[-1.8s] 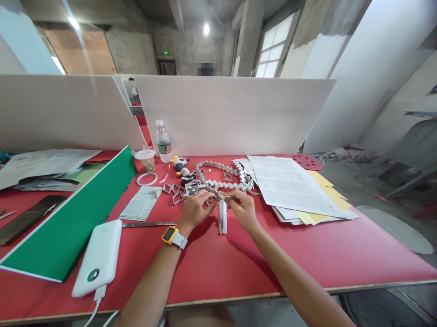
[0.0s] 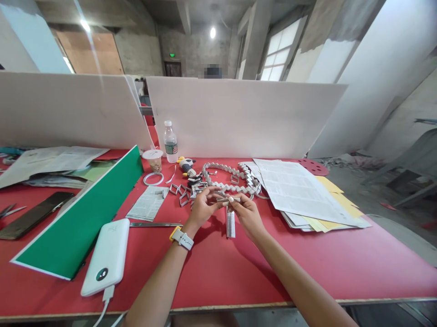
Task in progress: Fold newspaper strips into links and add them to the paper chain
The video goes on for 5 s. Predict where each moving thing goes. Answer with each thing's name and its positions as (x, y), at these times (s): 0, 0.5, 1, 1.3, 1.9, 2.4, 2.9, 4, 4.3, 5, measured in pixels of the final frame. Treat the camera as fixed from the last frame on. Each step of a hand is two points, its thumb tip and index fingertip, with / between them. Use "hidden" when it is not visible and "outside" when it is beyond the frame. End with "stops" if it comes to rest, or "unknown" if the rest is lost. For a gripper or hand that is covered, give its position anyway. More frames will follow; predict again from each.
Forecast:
folded newspaper strip: (225, 198) (223, 199) (224, 200) (225, 201) (230, 201) (227, 200) (217, 191) (220, 196) (227, 208) (231, 209)
left hand: (228, 202)/(221, 189) (223, 199)/(216, 193) (224, 200)/(219, 197) (228, 204)/(224, 194) (226, 207)/(230, 203) (230, 208)/(231, 202) (220, 195)/(218, 188) (222, 197)/(224, 192) (221, 198)/(225, 189) (216, 203)/(230, 195)

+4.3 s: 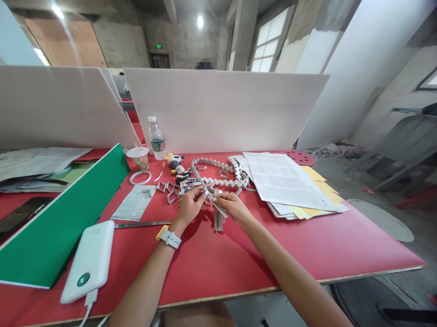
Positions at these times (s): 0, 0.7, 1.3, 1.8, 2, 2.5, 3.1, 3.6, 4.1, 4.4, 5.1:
folded newspaper strip: (214, 203) (217, 204) (216, 207) (213, 205) (211, 203) (211, 211) (215, 201) (214, 202) (218, 198) (216, 198) (215, 196)
left hand: (207, 193)/(211, 184) (203, 199)/(216, 190) (210, 194)/(214, 190) (211, 193)/(210, 196) (210, 192)/(207, 199) (207, 194)/(205, 201) (210, 204)/(217, 202) (218, 209)/(214, 208) (216, 203)/(222, 203) (217, 206)/(218, 206) (213, 199)/(205, 193)
right hand: (213, 200)/(213, 202) (215, 197)/(216, 203) (210, 199)/(218, 207) (208, 199)/(215, 207) (208, 200)/(213, 208) (205, 202)/(213, 212) (215, 194)/(215, 196) (214, 197)/(214, 198) (218, 192)/(221, 195) stops

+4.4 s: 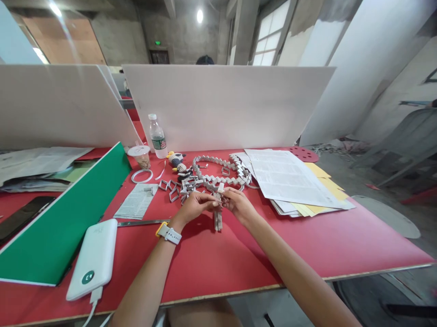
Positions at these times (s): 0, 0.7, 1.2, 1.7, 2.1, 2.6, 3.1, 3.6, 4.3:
folded newspaper strip: (219, 196) (218, 194) (220, 194) (219, 194) (215, 193) (211, 193) (212, 193) (211, 193) (211, 189)
left hand: (220, 204)/(221, 204) (216, 197)/(207, 191) (219, 196)/(213, 198) (219, 193)/(213, 200) (216, 191)/(213, 192) (213, 189)/(211, 193) (213, 189)/(211, 194) (209, 194)/(212, 191) (208, 188)/(214, 185)
right hand: (221, 191)/(223, 194) (220, 191)/(221, 194) (218, 192)/(224, 188) (217, 192)/(222, 188) (215, 194)/(220, 196) (214, 194)/(217, 193) (215, 194)/(217, 193) (213, 196)/(211, 186) (218, 192)/(217, 184)

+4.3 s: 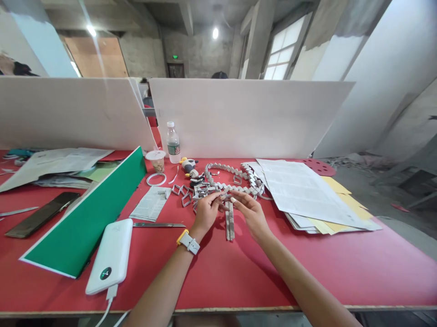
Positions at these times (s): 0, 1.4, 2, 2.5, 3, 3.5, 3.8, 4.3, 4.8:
folded newspaper strip: (225, 196) (200, 190) hidden hidden hidden hidden hidden hidden hidden
folded newspaper strip: (230, 223) (225, 219) (217, 188) (220, 191) (214, 194) (219, 200) (218, 203) (216, 193) (206, 190)
left hand: (221, 195)/(227, 193) (205, 188)/(206, 185) (210, 194)/(214, 186) (213, 197)/(218, 188) (208, 198)/(217, 195) (213, 198)/(220, 194) (211, 202)/(224, 195) (219, 193)/(218, 194) (212, 189)/(210, 190)
right hand: (233, 199)/(231, 191) (221, 209)/(233, 216) (211, 192)/(212, 196) (215, 191)/(217, 191) (218, 189)/(215, 190) (219, 192)/(223, 193) (219, 193)/(224, 196) (222, 189)/(222, 187) (214, 196)/(215, 198)

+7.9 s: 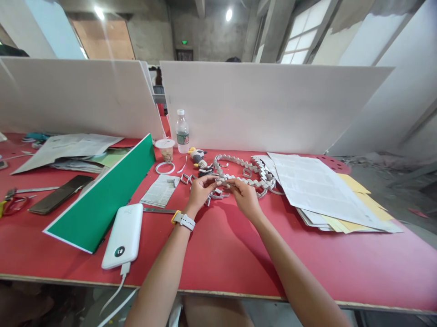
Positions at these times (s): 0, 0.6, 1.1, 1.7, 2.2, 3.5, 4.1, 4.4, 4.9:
left hand: (221, 182)/(220, 177) (220, 181)/(217, 183) (219, 183)/(217, 172) (215, 182)/(216, 174) (212, 179)/(214, 177) (218, 177)/(217, 182) (213, 174)/(212, 181) unknown
right hand: (229, 187)/(222, 182) (232, 188)/(221, 184) (225, 188)/(223, 181) (221, 191)/(219, 185) (220, 192)/(218, 186) (224, 185)/(222, 182) (224, 186)/(222, 184) stops

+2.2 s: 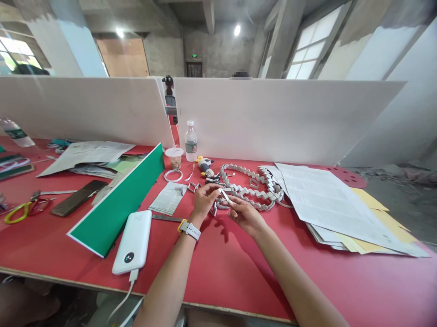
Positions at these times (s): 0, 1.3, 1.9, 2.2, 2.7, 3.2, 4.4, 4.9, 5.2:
folded newspaper strip: (225, 196) (228, 194) (227, 194) (223, 196) (226, 197) (235, 193) (233, 196) (236, 196) (237, 197)
right hand: (227, 203)/(225, 197) (232, 197)/(229, 194) (231, 198)/(230, 195) (226, 201)/(223, 194) (229, 200)/(227, 195) (238, 195)/(235, 188) (234, 196)/(231, 191) stops

